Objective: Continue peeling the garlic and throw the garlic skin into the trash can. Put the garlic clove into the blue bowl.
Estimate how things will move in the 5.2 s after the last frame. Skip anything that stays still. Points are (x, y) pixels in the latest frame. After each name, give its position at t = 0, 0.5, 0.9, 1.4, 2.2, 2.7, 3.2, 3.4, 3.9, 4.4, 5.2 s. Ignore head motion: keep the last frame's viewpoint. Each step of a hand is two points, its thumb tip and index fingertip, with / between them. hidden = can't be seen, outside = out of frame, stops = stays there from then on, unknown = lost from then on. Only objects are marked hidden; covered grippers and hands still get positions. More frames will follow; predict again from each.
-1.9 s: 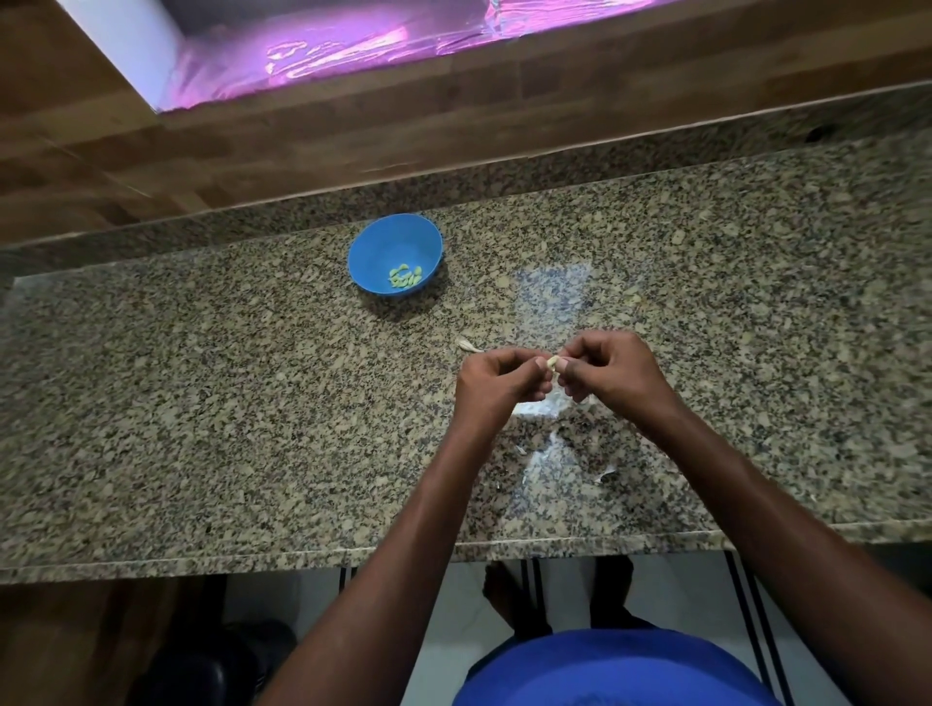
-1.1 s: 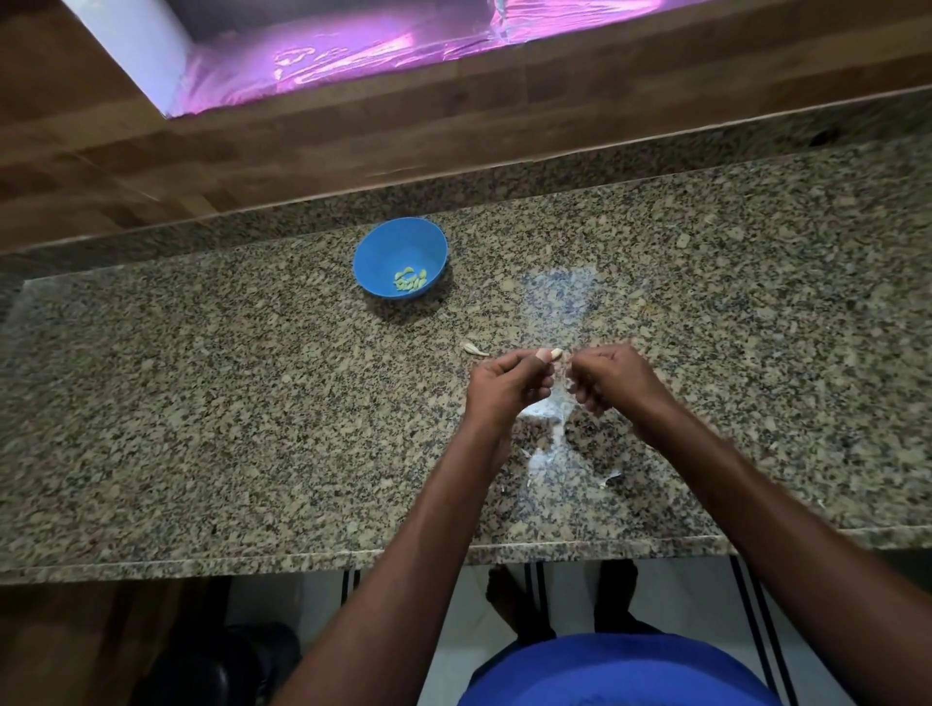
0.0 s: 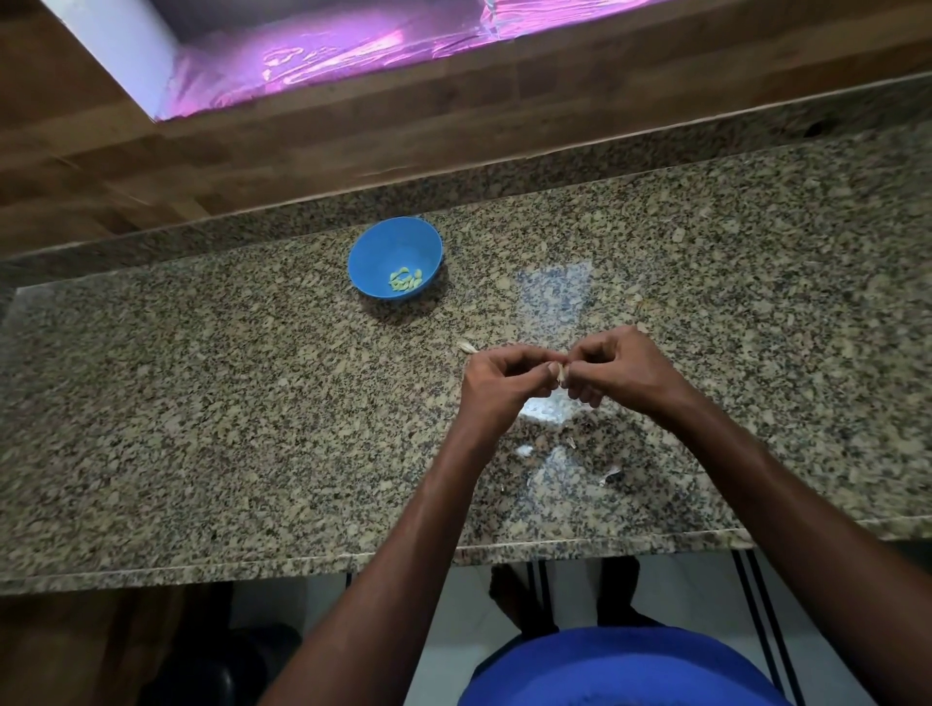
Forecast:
small garlic clove: (561, 373) (565, 371) (566, 369) (565, 364) (562, 370) (560, 363) (535, 380) stops
papery garlic skin scraps: hidden hidden hidden hidden hidden hidden hidden hidden hidden (544, 430) (489, 451)
left hand: (555, 370)/(558, 362) (559, 366)/(560, 361) (556, 370)/(562, 361) (555, 368)/(552, 358) (556, 370)/(554, 367) (549, 365)/(549, 362) (524, 378)/(532, 368) (512, 380)/(520, 370) (585, 435)/(575, 416) (539, 438)/(546, 450) (508, 484)/(517, 490)
right hand: (570, 372)/(572, 385) (571, 370)/(569, 384) (570, 372)/(569, 378) (574, 365)/(572, 382) (565, 369)/(575, 390) (586, 371)/(591, 391) (586, 411)/(594, 414) (591, 418)/(602, 419) (593, 418)/(594, 413) (626, 448)/(610, 441) (606, 463)/(607, 467)

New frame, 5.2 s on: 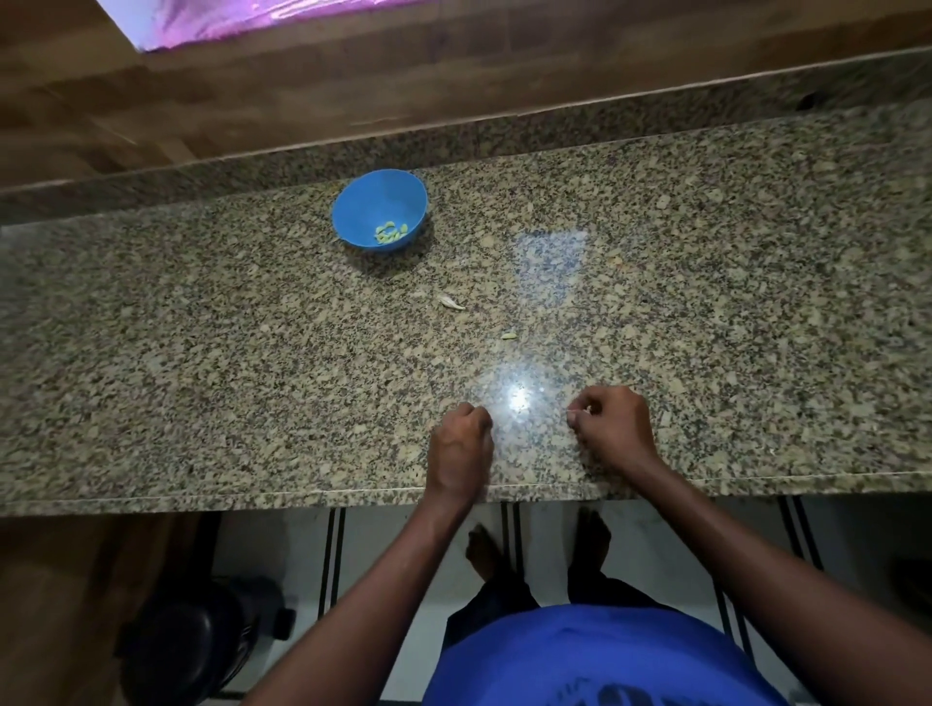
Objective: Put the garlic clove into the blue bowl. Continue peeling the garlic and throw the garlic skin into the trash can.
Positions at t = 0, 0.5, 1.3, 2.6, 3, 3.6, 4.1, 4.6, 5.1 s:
papery garlic skin scraps: (459, 395) (415, 404) outside (73, 696) hidden hidden hidden hidden hidden
papery garlic skin scraps: (577, 413) (470, 400) outside (80, 684) hidden hidden hidden hidden hidden
left hand: (478, 431)/(486, 436) (414, 409)/(412, 404) outside (83, 701)/(72, 698) (184, 641)/(181, 648) (92, 663)/(102, 661) outside (315, 381)/(332, 378) (430, 343)/(409, 313)
right hand: (574, 414)/(574, 418) (475, 399)/(477, 394) outside (106, 667)/(103, 663) (166, 636)/(189, 597) (126, 641)/(111, 646) outside (351, 377)/(351, 384) (508, 339)/(507, 328)

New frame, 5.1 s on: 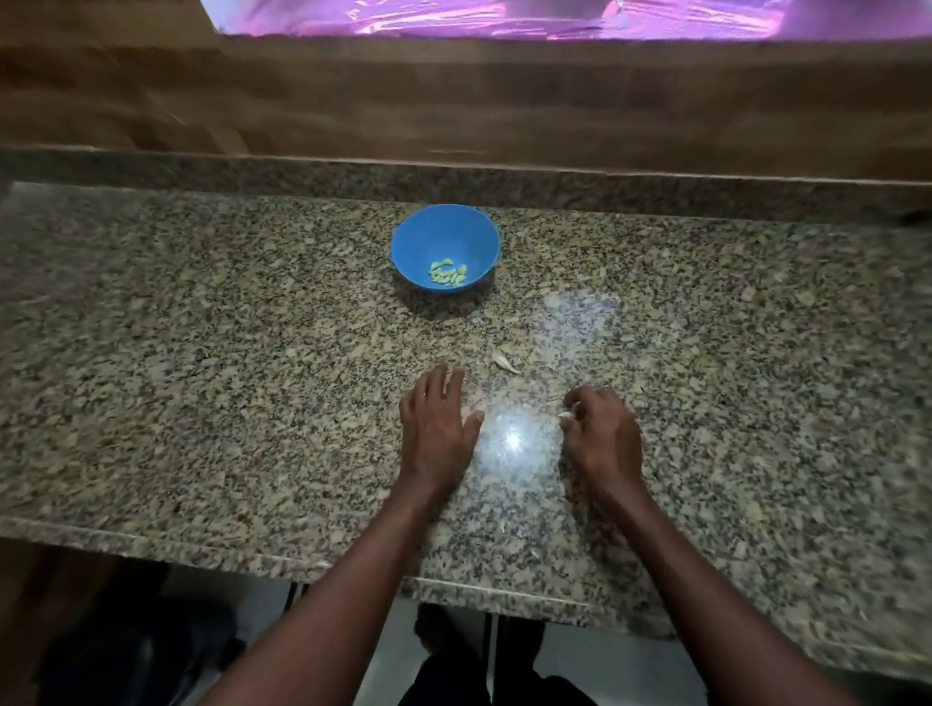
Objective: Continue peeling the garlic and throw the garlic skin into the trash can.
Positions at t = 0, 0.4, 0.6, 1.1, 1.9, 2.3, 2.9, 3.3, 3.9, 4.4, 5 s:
small garlic clove: (568, 412) (504, 305) hidden hidden hidden hidden hidden hidden hidden hidden hidden
unpeeled garlic piece with stem: (504, 362) (504, 362) (504, 362) (504, 363) (502, 387) (511, 387) (522, 395) (513, 395) (520, 396) (522, 395) (525, 403)
left hand: (477, 406)/(457, 367) (475, 413)/(455, 371) (475, 415)/(454, 371) (476, 414)/(456, 372) (490, 407)/(489, 398) (504, 405)/(497, 400) (519, 408)/(514, 405) (509, 406)/(503, 396) (512, 410)/(512, 403) (519, 407)/(516, 405) (521, 408)/(518, 406)
right hand: (567, 419)/(568, 406) (506, 308)/(505, 311) (464, 246)/(451, 248) (500, 368)/(511, 357) (515, 393)/(515, 383) (516, 398)/(517, 396) (532, 389)/(526, 397) (525, 396)/(524, 398) (529, 396)/(532, 396) (531, 398)/(529, 400) (535, 401)/(534, 401)

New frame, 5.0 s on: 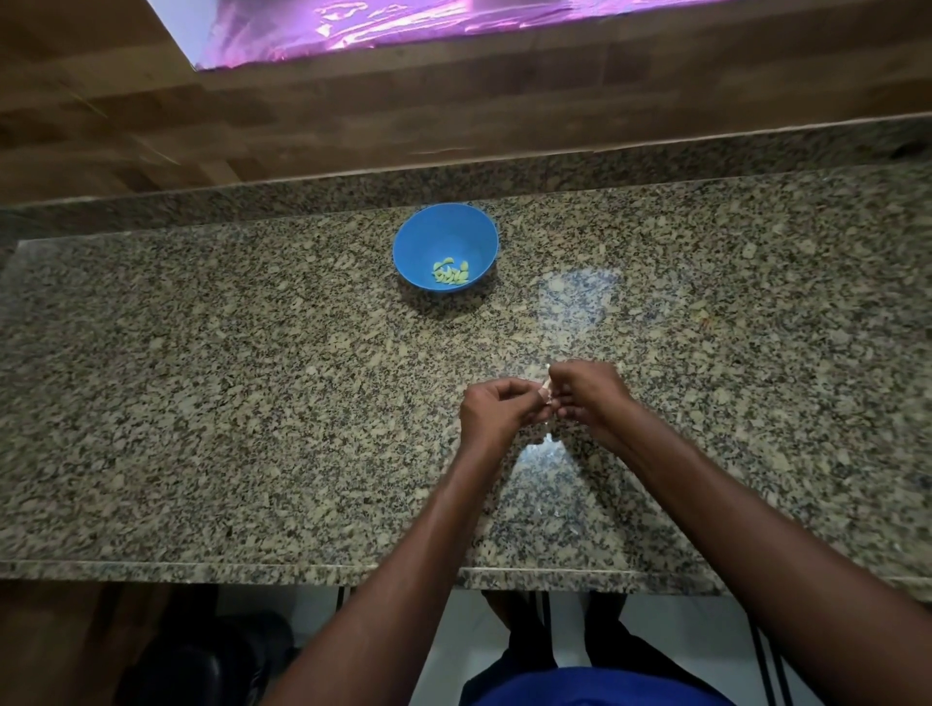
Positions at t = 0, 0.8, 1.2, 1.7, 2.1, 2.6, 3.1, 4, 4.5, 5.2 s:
unpeeled garlic piece with stem: (545, 389) (519, 380) (505, 358) stops
small garlic clove: hidden (560, 385) (573, 418) (570, 418) (567, 418) (565, 418) (571, 411) (586, 397) (587, 384) (595, 396)
left hand: (542, 395)/(539, 393) (503, 381)/(508, 370) (468, 397)/(472, 369) (511, 428)/(504, 396) (512, 433)/(503, 397) (512, 434)/(503, 397) (512, 433)/(504, 396) (586, 402)/(577, 397) (573, 388)/(574, 387) (581, 395)/(579, 391)
right hand: (554, 385)/(553, 385) (561, 390)/(567, 395) (578, 426)/(582, 416) (567, 420)/(574, 414) (564, 401)/(567, 397) (578, 417)/(577, 414) (579, 409)/(569, 410) (595, 396)/(598, 416) (600, 384)/(600, 404) (609, 402)/(607, 417)

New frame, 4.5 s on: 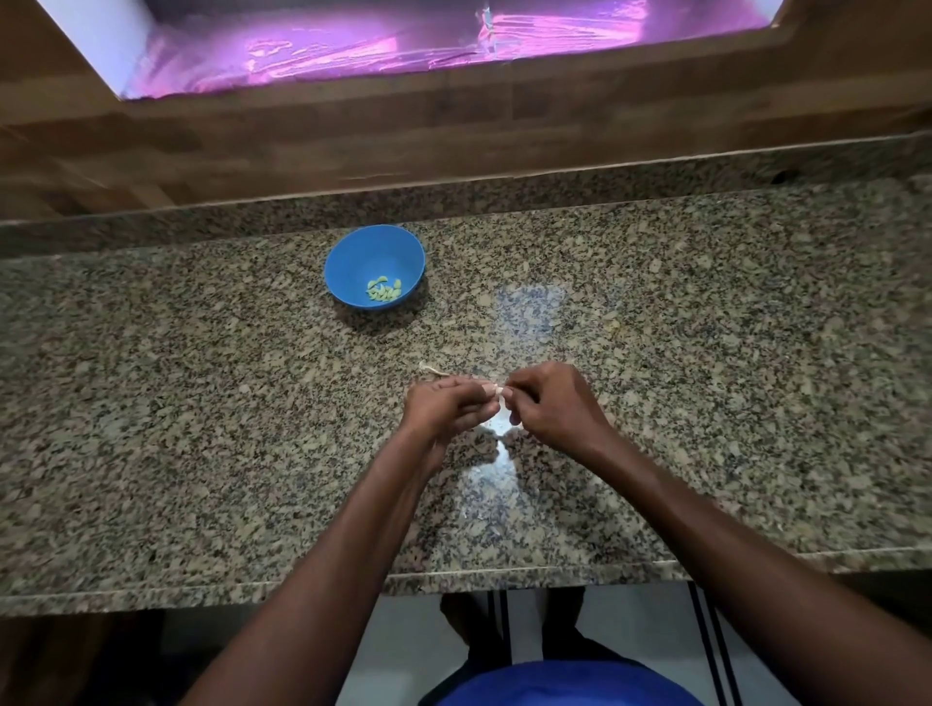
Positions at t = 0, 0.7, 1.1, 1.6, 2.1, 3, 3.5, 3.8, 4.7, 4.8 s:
small garlic clove: (498, 390) (506, 401) (504, 399) (504, 397) (508, 391) (519, 399) stops
left hand: (486, 395)/(488, 394) (493, 401)/(492, 397) (490, 401)/(490, 400) (488, 405)/(495, 404) (487, 414)/(488, 402) (507, 403)/(509, 398) (503, 394)/(504, 389) (501, 403)/(502, 393) (505, 406)/(501, 401) (499, 403)/(497, 400)
right hand: (509, 390)/(509, 408) (520, 406)/(517, 420) (516, 403)/(512, 416) (516, 407)/(510, 404) (519, 397)/(521, 403) (532, 409)/(532, 411) (535, 415)/(531, 423) (534, 422)/(531, 419) (523, 407)/(527, 407) (528, 407)/(531, 405)

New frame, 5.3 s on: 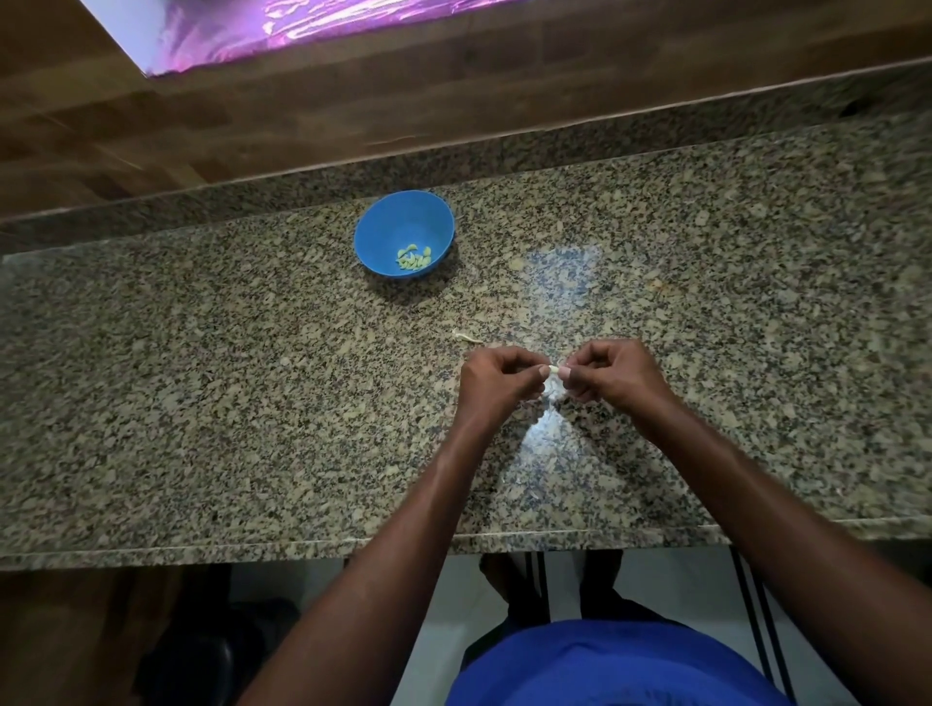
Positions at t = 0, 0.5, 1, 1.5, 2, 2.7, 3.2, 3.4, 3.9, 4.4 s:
small garlic clove: (553, 368) (552, 372) (541, 339) (529, 336) stops
left hand: (544, 370)/(542, 365) (533, 384)/(529, 382) (509, 388)/(518, 379) (534, 400)/(542, 408) (525, 412)/(529, 425) (538, 413)/(544, 416) (501, 388)/(511, 384) (499, 399)/(507, 395) (486, 404)/(491, 398) (500, 387)/(512, 402)
right hand: (564, 374)/(572, 375) (565, 371)/(569, 373) (551, 340)/(548, 336) (581, 388)/(580, 386) (567, 399)/(568, 397) (573, 350)/(563, 338) (541, 354)/(543, 356) (541, 359)/(538, 367) (567, 400)/(569, 402) (565, 403)/(566, 408)

